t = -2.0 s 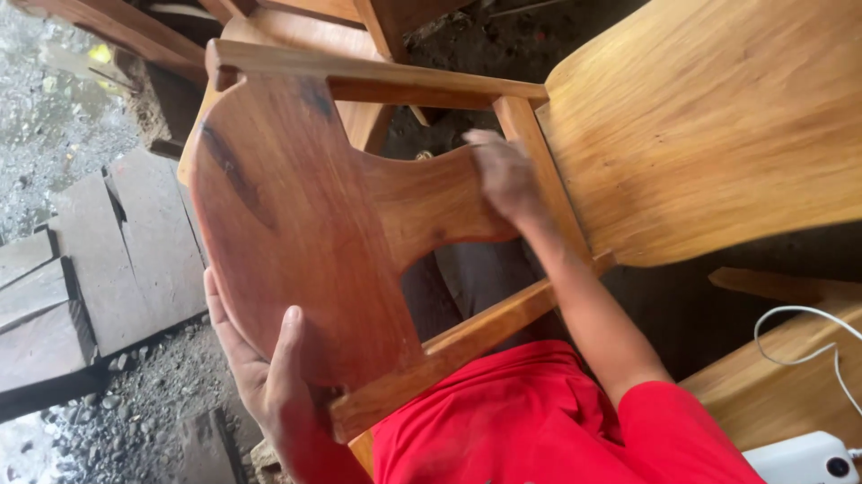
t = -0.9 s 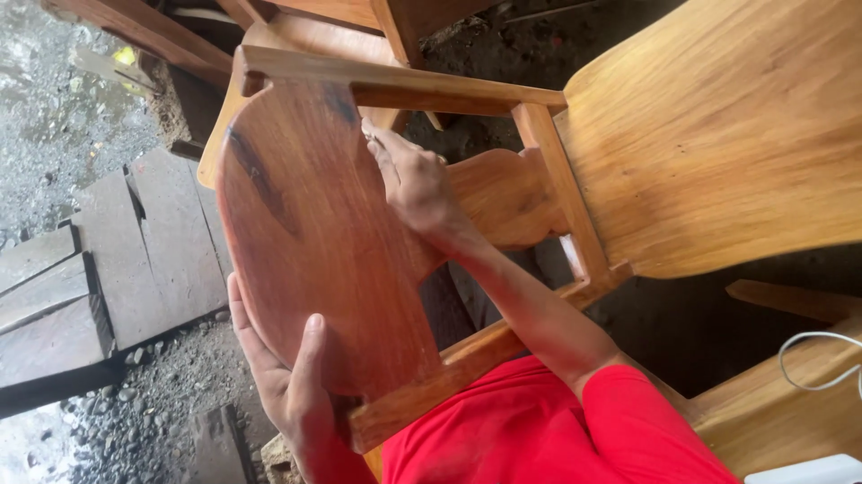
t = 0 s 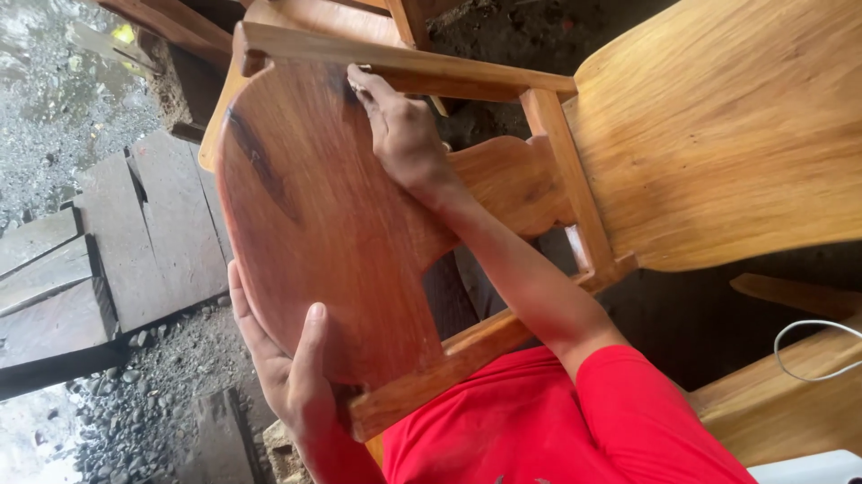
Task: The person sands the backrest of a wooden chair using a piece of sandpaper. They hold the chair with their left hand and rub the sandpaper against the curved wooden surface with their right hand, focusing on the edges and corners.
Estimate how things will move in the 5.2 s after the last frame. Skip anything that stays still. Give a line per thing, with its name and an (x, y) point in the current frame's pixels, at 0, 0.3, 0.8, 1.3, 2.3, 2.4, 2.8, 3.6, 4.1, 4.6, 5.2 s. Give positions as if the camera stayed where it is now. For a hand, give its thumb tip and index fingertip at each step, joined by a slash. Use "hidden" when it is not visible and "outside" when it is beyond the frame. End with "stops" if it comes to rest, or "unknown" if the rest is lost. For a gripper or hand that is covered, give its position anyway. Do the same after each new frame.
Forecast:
wooden chair: (492, 186) (491, 183) (490, 185) (474, 208) (481, 203) (481, 202) (492, 196) (497, 195) (478, 204) (489, 207) (500, 201)
piece of sandpaper: (360, 75) (364, 83) (359, 80) (440, 322) (445, 245) (487, 229) (452, 237) (424, 234) (498, 224) (557, 212) (566, 212)
right hand: (364, 98)/(352, 65) (372, 121)/(357, 88) (364, 111)/(352, 76) (452, 329)/(430, 297) (474, 280)/(443, 271) (514, 261)/(489, 254) (480, 245)/(457, 256) (443, 251)/(423, 255) (511, 239)/(490, 243) (569, 237)/(552, 238) (572, 234)/(574, 220)

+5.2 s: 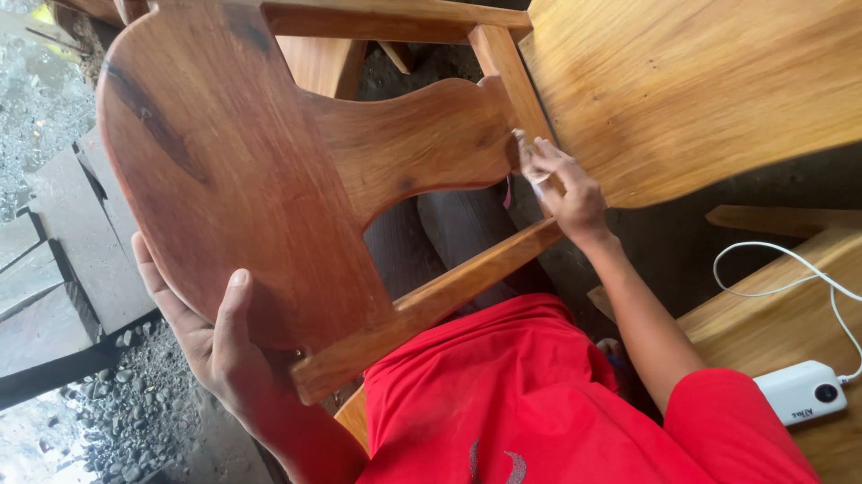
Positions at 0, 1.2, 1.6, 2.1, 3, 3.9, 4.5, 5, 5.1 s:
piece of sandpaper: (525, 155) (503, 156) (514, 168) (541, 154) (542, 155) (544, 155) (551, 138) stops
right hand: (533, 177)/(533, 162) (512, 170)/(510, 176) (511, 173)/(517, 175) (541, 178)/(553, 169) (561, 156)/(557, 159) (542, 179)/(547, 154) (556, 152)/(559, 140) (566, 139)/(580, 137) (561, 137)/(575, 115)

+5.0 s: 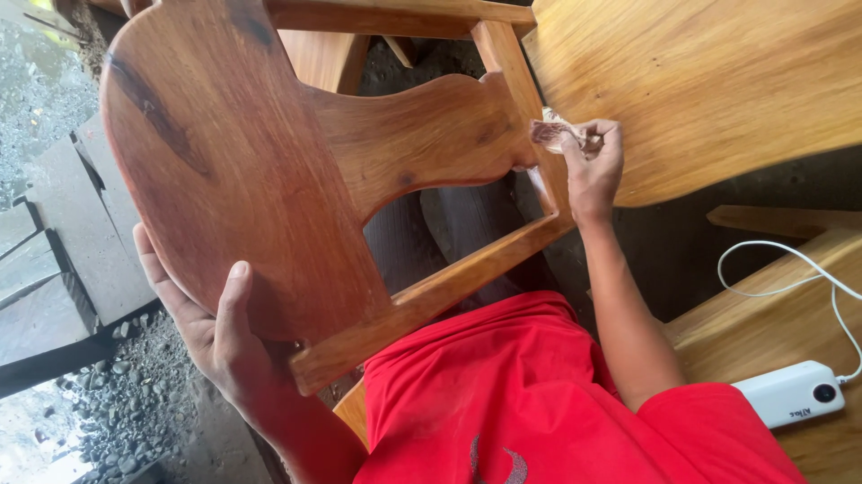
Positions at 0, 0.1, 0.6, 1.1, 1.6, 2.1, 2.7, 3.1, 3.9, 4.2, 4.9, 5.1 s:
wooden chair: (434, 133) (434, 133) (434, 124) (436, 125) (433, 123) (427, 129) (426, 125) (420, 122) (437, 122) stops
piece of sandpaper: (556, 133) (557, 129) (408, 165) (425, 164) (426, 155) (454, 163) (417, 158) (432, 160) (347, 193) (435, 165) (366, 196) (471, 163)
right hand: (568, 134)/(582, 133) (563, 133)/(578, 110) (412, 203)/(401, 192) (430, 201)/(429, 199) (444, 192)/(443, 191) (463, 190)/(463, 186) (434, 191)/(426, 180) (444, 190)/(448, 187) (382, 230)/(395, 225) (435, 197)/(443, 194) (384, 215)/(400, 215) (469, 191)/(485, 185)

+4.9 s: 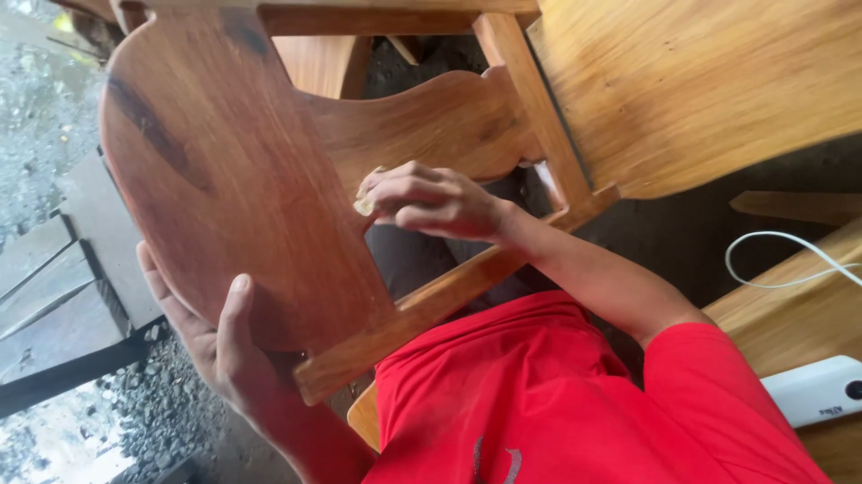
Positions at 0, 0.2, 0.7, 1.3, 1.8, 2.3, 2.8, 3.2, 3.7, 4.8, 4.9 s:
piece of sandpaper: (366, 203) (474, 164) (445, 158) (387, 172) (477, 164) (465, 159) (400, 170) (434, 162) (548, 148) (526, 140) (551, 138)
right hand: (384, 221)/(400, 220) (473, 192)/(488, 186) (450, 188)/(456, 176) (404, 210)/(425, 197) (477, 191)/(481, 189) (467, 191)/(480, 186) (411, 204)/(430, 192) (441, 195)/(458, 189) (543, 164)/(549, 162) (537, 165)/(540, 152) (555, 157)/(556, 136)

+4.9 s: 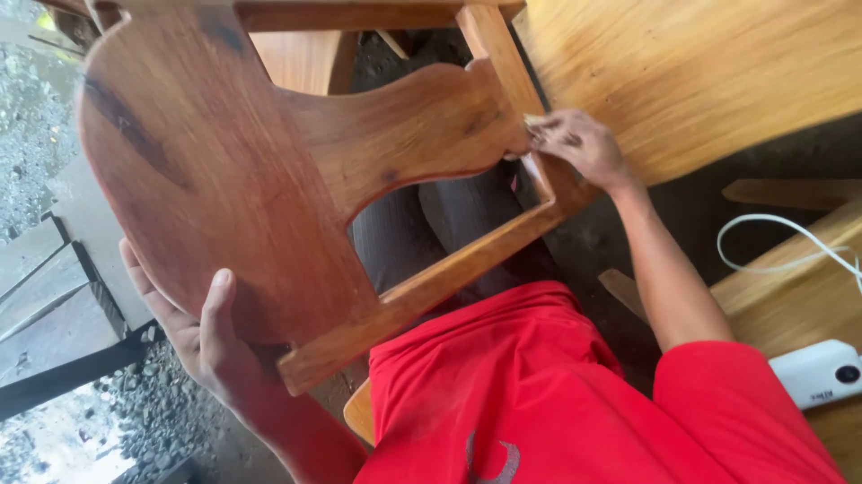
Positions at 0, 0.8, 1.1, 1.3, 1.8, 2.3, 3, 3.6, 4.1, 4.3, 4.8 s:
wooden chair: (420, 124) (423, 119) (426, 122) (423, 123) (424, 116) (427, 119) (422, 112) (416, 118) (417, 106) (405, 117) (407, 122)
piece of sandpaper: (536, 128) (508, 133) (517, 135) (517, 136) (523, 139) (524, 147) (435, 153) (469, 145) (396, 156) (474, 125) (532, 114)
left hand: (226, 275)/(121, 247) (228, 273)/(129, 240) (226, 274)/(124, 243) (228, 276)/(125, 247) (227, 273)/(124, 243) (235, 268)/(136, 236) (236, 270)/(132, 239) (225, 271)/(121, 242) (230, 274)/(126, 245) (218, 273)/(116, 245) (167, 261)/(56, 238)
right hand: (541, 147)/(542, 125) (508, 158)/(519, 153) (519, 157)/(525, 154) (517, 160)/(524, 156) (519, 159)/(532, 162) (519, 161)/(534, 167) (438, 180)/(451, 173) (476, 177)/(484, 167) (407, 195)/(422, 181) (475, 146)/(485, 139) (561, 112)/(548, 105)

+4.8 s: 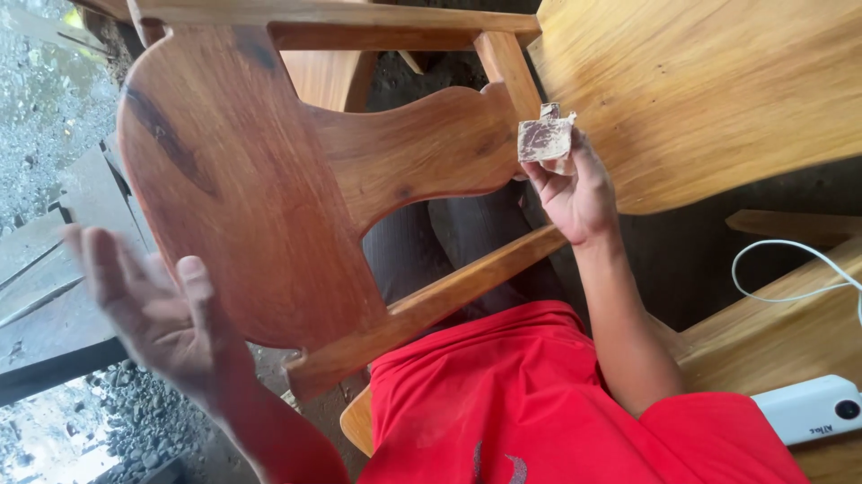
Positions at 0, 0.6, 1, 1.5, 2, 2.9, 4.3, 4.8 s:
piece of sandpaper: (545, 137) (459, 224) (468, 212) (473, 194) (477, 227) (505, 255) (478, 224) (485, 118)
left hand: (192, 262)/(95, 236) (432, 239)/(451, 207) (424, 222)/(436, 200) (431, 223)/(453, 228) (407, 208)/(400, 163) (412, 212)/(422, 227) (430, 258)/(457, 235) (194, 278)/(112, 234)
right hand: (574, 137)/(561, 129) (494, 206)/(493, 202) (517, 201)/(514, 209) (489, 238)/(504, 182) (483, 269)/(508, 227) (512, 258)/(527, 244) (478, 240)/(456, 209) (488, 143)/(484, 120)

